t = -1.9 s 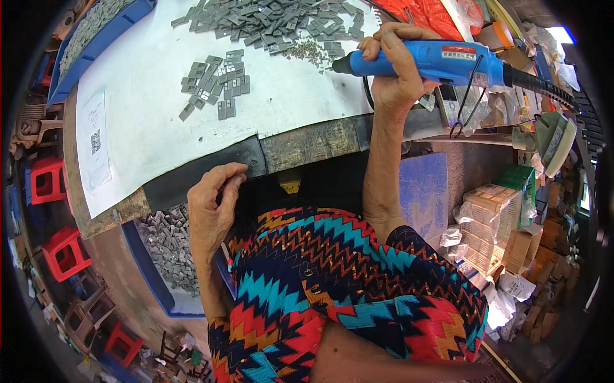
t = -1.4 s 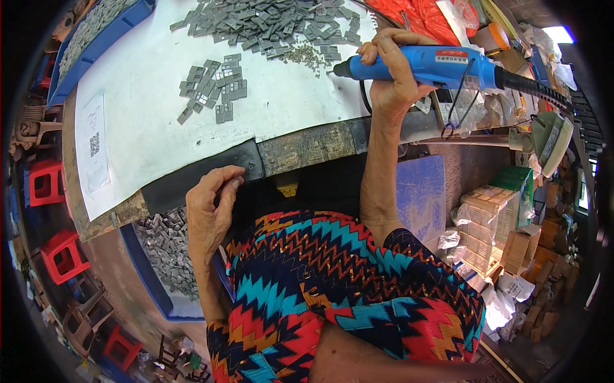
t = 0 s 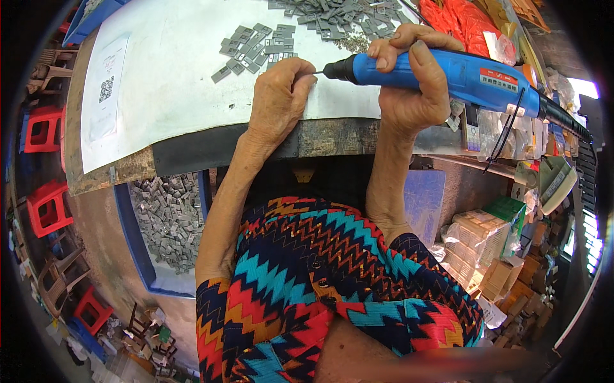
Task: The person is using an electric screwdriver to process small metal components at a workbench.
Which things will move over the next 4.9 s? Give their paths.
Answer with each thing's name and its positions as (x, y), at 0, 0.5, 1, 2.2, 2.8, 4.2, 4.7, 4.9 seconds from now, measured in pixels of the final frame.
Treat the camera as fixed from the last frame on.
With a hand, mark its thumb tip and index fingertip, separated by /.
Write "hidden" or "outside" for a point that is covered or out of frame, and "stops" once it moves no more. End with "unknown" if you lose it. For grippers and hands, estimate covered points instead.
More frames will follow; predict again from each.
blue electric screwdriver: (441, 77) (449, 81) (452, 84) hidden (453, 92) (463, 99) (456, 101) (446, 93)
left hand: (311, 77)/(310, 70) (312, 79)/(316, 76) (312, 80)/(318, 77) (317, 86)/(321, 77) (318, 86)/(319, 81) (323, 89)/(323, 83) (270, 81)/(272, 76) (219, 76)/(215, 67)
right hand: (422, 57)/(424, 33) (442, 64)/(444, 39) (448, 67)/(446, 44) unknown

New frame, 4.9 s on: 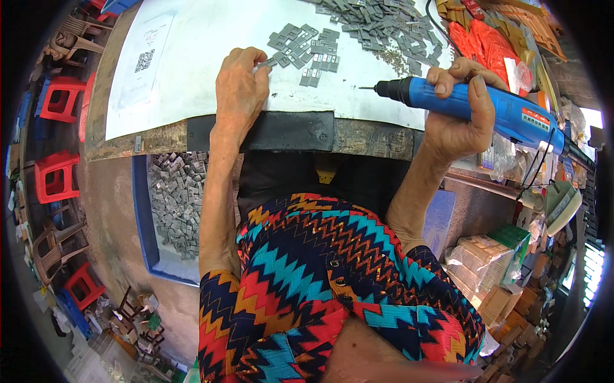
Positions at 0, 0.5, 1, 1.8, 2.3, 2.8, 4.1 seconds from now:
blue electric screwdriver: (470, 104) (452, 91) (406, 40) (313, 8) (309, 9) (311, 11) (314, 15)
small gray rectangular component: (268, 63) (269, 69) (272, 77) stops
left hand: (263, 67)/(260, 58) (263, 73)/(261, 65) (269, 79)/(266, 71) (273, 78)/(269, 73) stops
right hand: (478, 88)/(481, 71) (450, 69)/(456, 53) (380, 26)/(372, 4) (267, 7)/outside (264, 11)/outside (261, 17)/(277, 0) (252, 42)/(266, 13)

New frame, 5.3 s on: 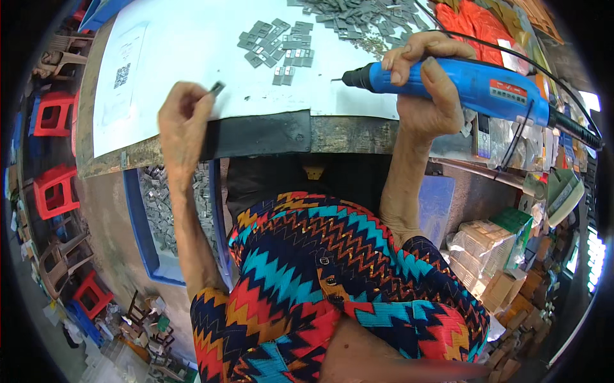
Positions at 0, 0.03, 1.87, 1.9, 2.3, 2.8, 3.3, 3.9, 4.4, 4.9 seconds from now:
blue electric screwdriver: (453, 84) (453, 83) (430, 82) (430, 82) (425, 82) (429, 82) (429, 83) (428, 88) (437, 89) (438, 92)
left hand: (210, 96)/(206, 97) (202, 102)/(198, 101) (307, 92)/(303, 84) (307, 92)/(302, 83) (311, 92)/(307, 83) (308, 94)/(304, 87) (309, 96)/(305, 89) (309, 97)/(308, 90) (274, 79)/(270, 64) (295, 74)/(281, 58)
right hand: (436, 74)/(442, 43) (432, 69)/(443, 44) (450, 72)/(448, 40) (450, 71)/(447, 40) (447, 72)/(440, 40) (448, 70)/(440, 40) (441, 69)/(442, 42) (435, 72)/(434, 44) (440, 71)/(452, 49) (441, 75)/(444, 52)

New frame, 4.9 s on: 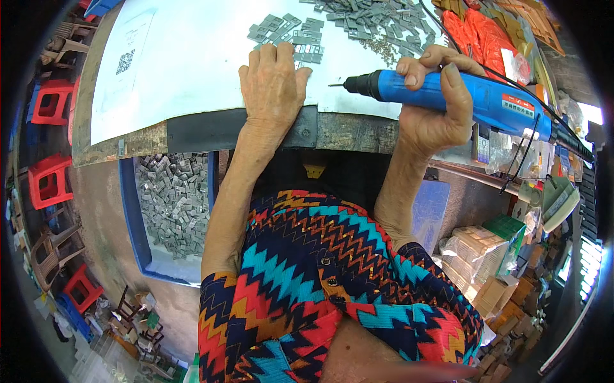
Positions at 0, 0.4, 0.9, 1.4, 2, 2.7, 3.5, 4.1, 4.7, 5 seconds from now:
blue electric screwdriver: (449, 94) (449, 93) (445, 90) (443, 92) (438, 85) (391, 42) (329, 13) (322, 15) (323, 10) (328, 13)
small gray rectangular component: (292, 71) (290, 72) (289, 74) (294, 71) (292, 78) (285, 83) stops
left hand: (304, 70)/(290, 53) (290, 75)/(282, 54) (275, 71)/(270, 62) (287, 75)/(284, 69) (284, 82)/(281, 75) (277, 85)/(275, 79) (282, 83)/(277, 78) (281, 84)/(277, 78) (281, 86)/(276, 77) (280, 85)/(278, 71)
right hand: (453, 78)/(457, 57) (448, 72)/(459, 53) (447, 74)/(451, 52) (441, 72)/(452, 52) (422, 58)/(436, 42) (355, 22)/outside (273, 12)/outside (265, 16)/outside (263, 19)/(281, 2) (261, 23)/(278, 5)

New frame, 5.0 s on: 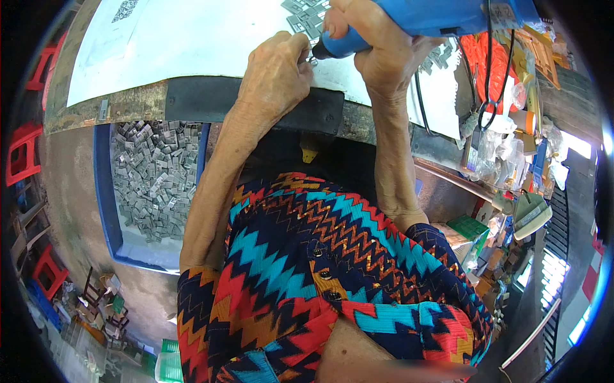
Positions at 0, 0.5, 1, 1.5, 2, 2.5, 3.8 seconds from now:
blue electric screwdriver: (408, 13) (414, 22) (486, 108) (493, 105) (485, 85) (480, 92) (484, 105)
small gray rectangular component: (313, 62) (312, 61) (304, 62) (250, 55) (228, 47) (235, 47) (235, 47)
left hand: (303, 63)/(305, 48) (304, 62)/(299, 54) (299, 63)/(288, 55) (246, 57)/(236, 55) (221, 50)/(217, 45) (356, 64)/(358, 52) (379, 62)/(375, 53)
right hand: outside (343, 6)/outside (468, 86)/(479, 66) (488, 82)/(493, 76) (475, 58)/(485, 56) (478, 69)/(484, 64) (491, 86)/(495, 82)

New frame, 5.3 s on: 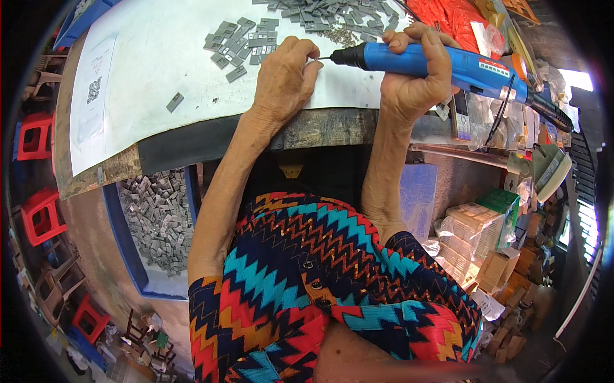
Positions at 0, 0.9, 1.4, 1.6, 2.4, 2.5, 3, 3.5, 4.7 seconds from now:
blue electric screwdriver: (435, 63) (442, 71) (452, 90) (442, 87) (439, 82) (439, 83) (442, 87) (442, 87) (417, 63)
left hand: (317, 64)/(314, 55) (320, 64)/(316, 57) (312, 87)/(312, 81) (304, 86)/(305, 82) (306, 88)/(308, 83) (307, 89)/(309, 83) (306, 91)/(311, 87) (308, 90)/(312, 84) (239, 79)/(237, 73)
right hand: (432, 39)/(437, 34) (447, 47)/(442, 41) (475, 72)/(473, 56) (466, 70)/(457, 51) (447, 62)/(443, 43) (447, 63)/(443, 40) (439, 78)/(441, 40) (433, 64)/(443, 42) (403, 44)/(398, 16)

